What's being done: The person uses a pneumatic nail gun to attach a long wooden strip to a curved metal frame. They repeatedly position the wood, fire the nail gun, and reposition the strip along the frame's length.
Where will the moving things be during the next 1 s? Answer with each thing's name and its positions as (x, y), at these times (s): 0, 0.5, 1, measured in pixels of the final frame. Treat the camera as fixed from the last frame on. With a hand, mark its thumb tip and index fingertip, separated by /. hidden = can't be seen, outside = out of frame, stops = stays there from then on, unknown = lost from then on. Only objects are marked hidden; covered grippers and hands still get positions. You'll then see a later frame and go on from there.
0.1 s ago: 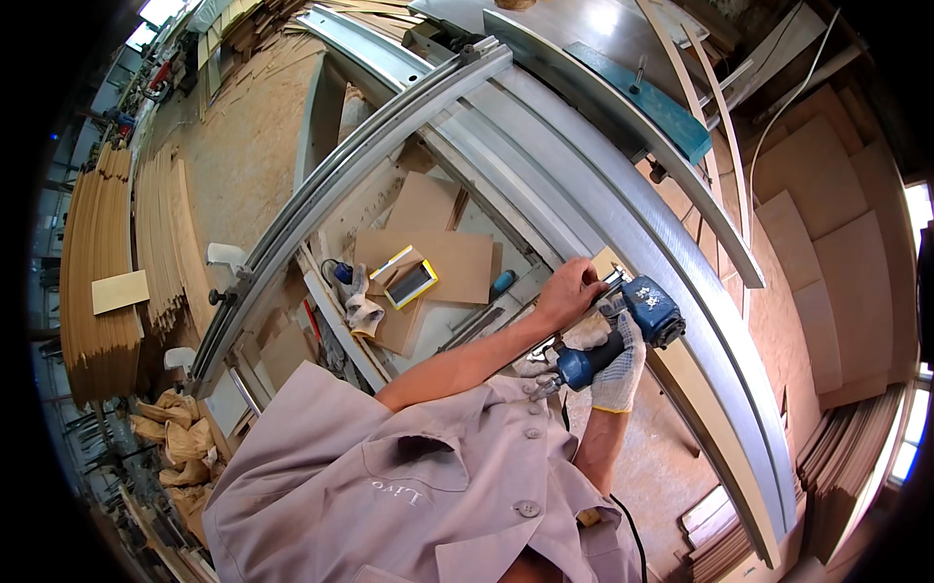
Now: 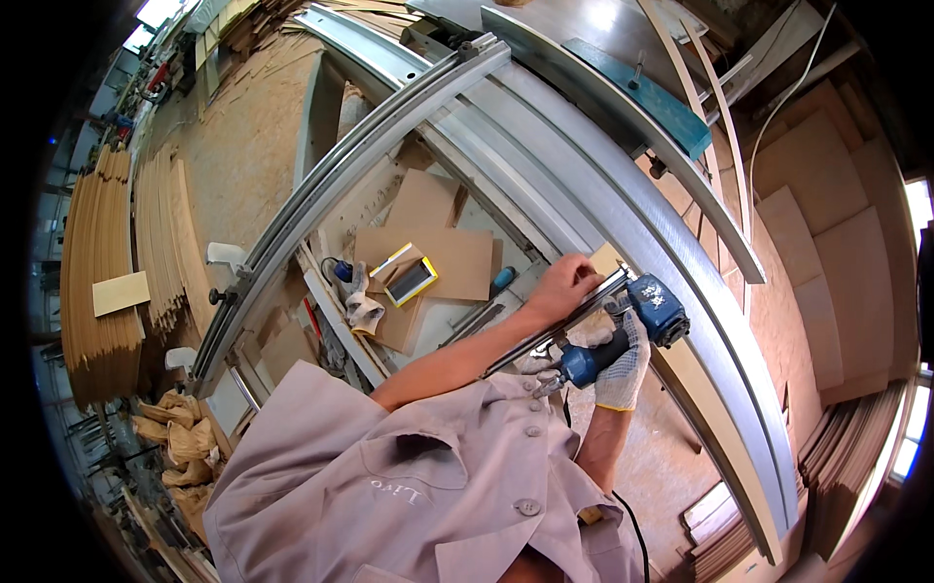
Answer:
blue pneumatic nail gun: (628, 324) (605, 340) (691, 403)
left hand: (594, 278)/(584, 276) (512, 268)/(539, 282) (613, 311)/(638, 278)
right hand: (630, 315)/(622, 305) (605, 341)/(593, 338) (680, 402)/(679, 396)

